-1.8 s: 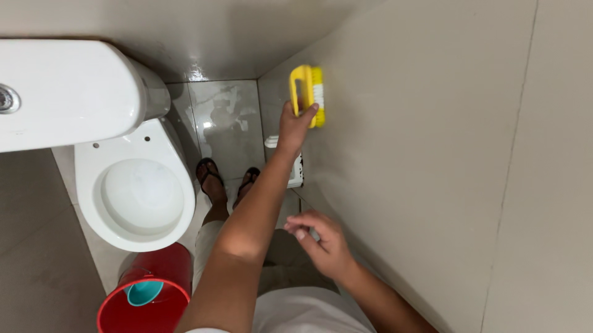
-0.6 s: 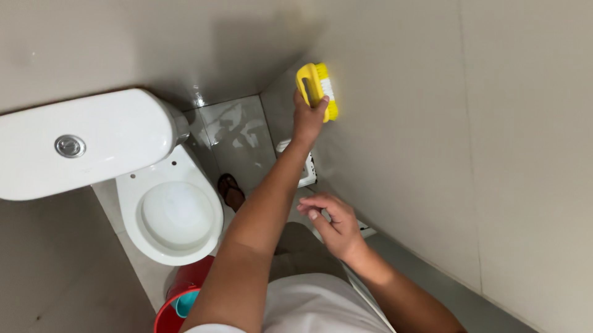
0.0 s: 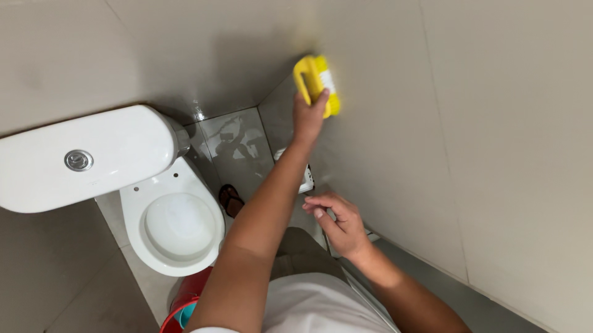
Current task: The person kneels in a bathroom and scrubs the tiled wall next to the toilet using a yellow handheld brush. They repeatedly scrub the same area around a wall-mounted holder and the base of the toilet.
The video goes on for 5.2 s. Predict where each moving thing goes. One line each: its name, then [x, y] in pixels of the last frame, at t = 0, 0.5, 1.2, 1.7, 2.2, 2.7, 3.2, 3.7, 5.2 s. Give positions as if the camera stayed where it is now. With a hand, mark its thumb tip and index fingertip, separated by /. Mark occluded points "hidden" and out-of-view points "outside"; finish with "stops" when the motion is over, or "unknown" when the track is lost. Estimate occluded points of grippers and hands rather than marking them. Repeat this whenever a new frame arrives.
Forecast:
yellow scrub brush: [316, 85] [328, 97] [330, 88] [329, 70] [324, 92] [347, 65] [355, 44] [370, 71] [379, 154]
left hand: [328, 90]/[316, 87] [340, 113]/[323, 104] [342, 105]/[324, 97] [341, 87]/[318, 78] [338, 103]/[317, 95] [354, 93]/[328, 77] [361, 77]/[334, 49] [370, 106]/[347, 78] [386, 178]/[363, 153]
right hand: [318, 209]/[308, 201] [315, 204]/[307, 196] [303, 203]/[294, 196] [304, 206]/[294, 197] [304, 207]/[293, 198] [305, 209]/[294, 201] [303, 211]/[291, 202] [313, 207]/[304, 199] [340, 221]/[332, 212]

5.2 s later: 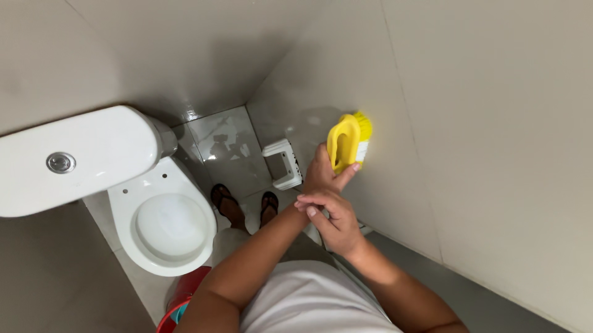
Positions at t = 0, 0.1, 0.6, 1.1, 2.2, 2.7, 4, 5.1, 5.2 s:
yellow scrub brush: [349, 142] [348, 132] [357, 135] [359, 111] [361, 180] [380, 199] [354, 197] [334, 210] [324, 205]
left hand: [357, 165]/[335, 142] [357, 155]/[335, 137] [365, 163]/[341, 139] [367, 142]/[337, 124] [369, 206]/[343, 180] [383, 230]/[360, 195] [363, 220]/[340, 205] [343, 226]/[328, 214] [334, 216]/[319, 206]
right hand: [310, 207]/[301, 199] [313, 213]/[305, 205] [320, 236]/[311, 229] [317, 248]/[307, 242] [324, 278]/[315, 274] [330, 293]/[321, 289] [340, 299]/[331, 296] [334, 291]/[327, 286] [336, 290]/[327, 286]

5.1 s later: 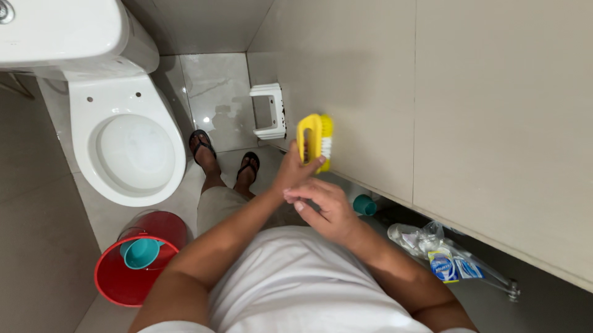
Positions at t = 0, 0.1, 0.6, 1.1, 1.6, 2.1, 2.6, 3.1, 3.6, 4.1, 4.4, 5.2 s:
yellow scrub brush: [316, 142] [306, 138] [320, 138] [311, 130] [308, 131] [254, 137] [206, 105] [193, 50] [216, 61] [211, 63] [214, 71] [202, 62]
left hand: [322, 158]/[308, 147] [314, 149]/[301, 139] [325, 160]/[311, 143] [319, 146]/[304, 136] [318, 147]/[302, 139] [259, 155]/[239, 134] [190, 144]/[196, 123] [182, 78]/[181, 53] [185, 71]/[178, 51] [191, 87]/[186, 75] [187, 95]/[183, 84] [201, 99]/[198, 91]
right hand: [297, 203]/[289, 194] [299, 203]/[290, 195] [314, 196]/[313, 170] [313, 195]/[310, 172] [294, 192]/[286, 175] [260, 170]/[262, 146] [204, 109]/[225, 94] [206, 51]/[199, 50] [218, 56]/[215, 60] [219, 60]/[215, 63] [211, 74]/[212, 72] [198, 72]/[198, 67]

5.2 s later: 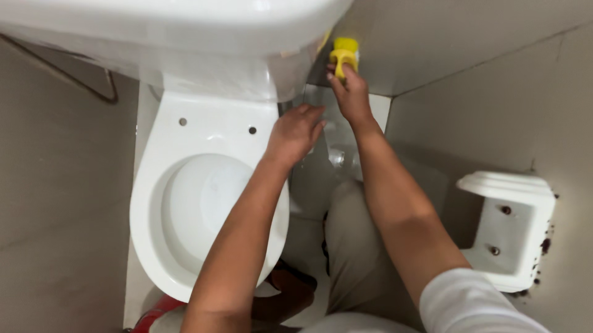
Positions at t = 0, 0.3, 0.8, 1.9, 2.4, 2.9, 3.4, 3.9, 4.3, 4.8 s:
yellow scrub brush: [344, 57] [342, 39] [346, 49] [327, 45] [321, 58] [324, 61] [319, 73] [348, 44] [323, 79] [309, 80]
left hand: [323, 122]/[323, 106] [319, 126]/[319, 112] [321, 129]/[321, 115] [319, 130]/[320, 119] [318, 134]/[311, 135] [318, 133]/[311, 133] [316, 134]/[310, 135] stops
right hand: [329, 73]/[333, 65] [329, 64]/[328, 58] [332, 67]/[331, 60] [317, 66]/[317, 50] [310, 77]/[311, 69] [311, 78]/[312, 72] [307, 88]/[307, 82] [341, 58]/[336, 49] [307, 92]/[306, 82] [288, 96]/[286, 93]

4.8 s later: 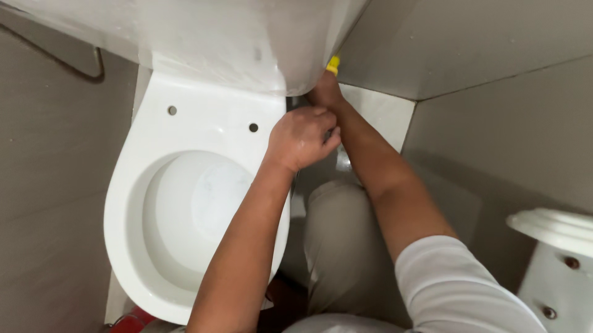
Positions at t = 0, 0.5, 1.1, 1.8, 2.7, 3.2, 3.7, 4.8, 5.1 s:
yellow scrub brush: [331, 65] [335, 68] [340, 71] [345, 75] [356, 76] [348, 86] [350, 91] [383, 59] [387, 58]
left hand: [336, 129]/[327, 129] [337, 128]/[327, 130] [336, 129]/[329, 129] [337, 131]/[332, 126] [335, 132]/[328, 130] [336, 129]/[331, 131] [336, 130]/[332, 131] [343, 131]/[340, 128] [344, 132]/[340, 129]
right hand: [304, 81]/[302, 77] [296, 83]/[294, 76] [315, 92]/[314, 88] [330, 94]/[327, 83] [343, 95]/[342, 87] [339, 99]/[335, 96] [336, 102]/[336, 98] [362, 81]/[367, 72] [368, 80]/[373, 72]

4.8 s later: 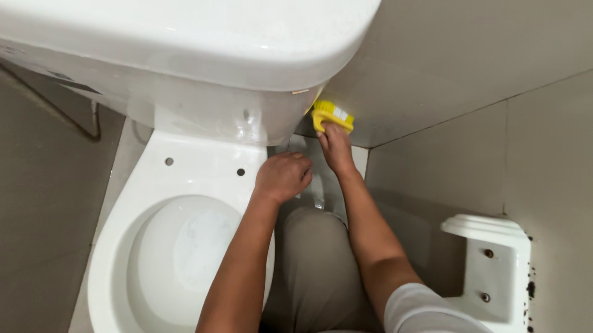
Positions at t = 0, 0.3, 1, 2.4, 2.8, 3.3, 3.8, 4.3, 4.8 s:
yellow scrub brush: [333, 117] [336, 117] [343, 96] [345, 114] [336, 129] [338, 128] [338, 135] [330, 143] [344, 153]
right hand: [319, 134]/[322, 127] [323, 133]/[326, 127] [335, 117]/[339, 109] [339, 130]/[342, 129] [336, 136]/[337, 136] [351, 134]/[345, 132] [349, 142]/[340, 142] [340, 146]/[330, 143] [351, 153]/[345, 153]

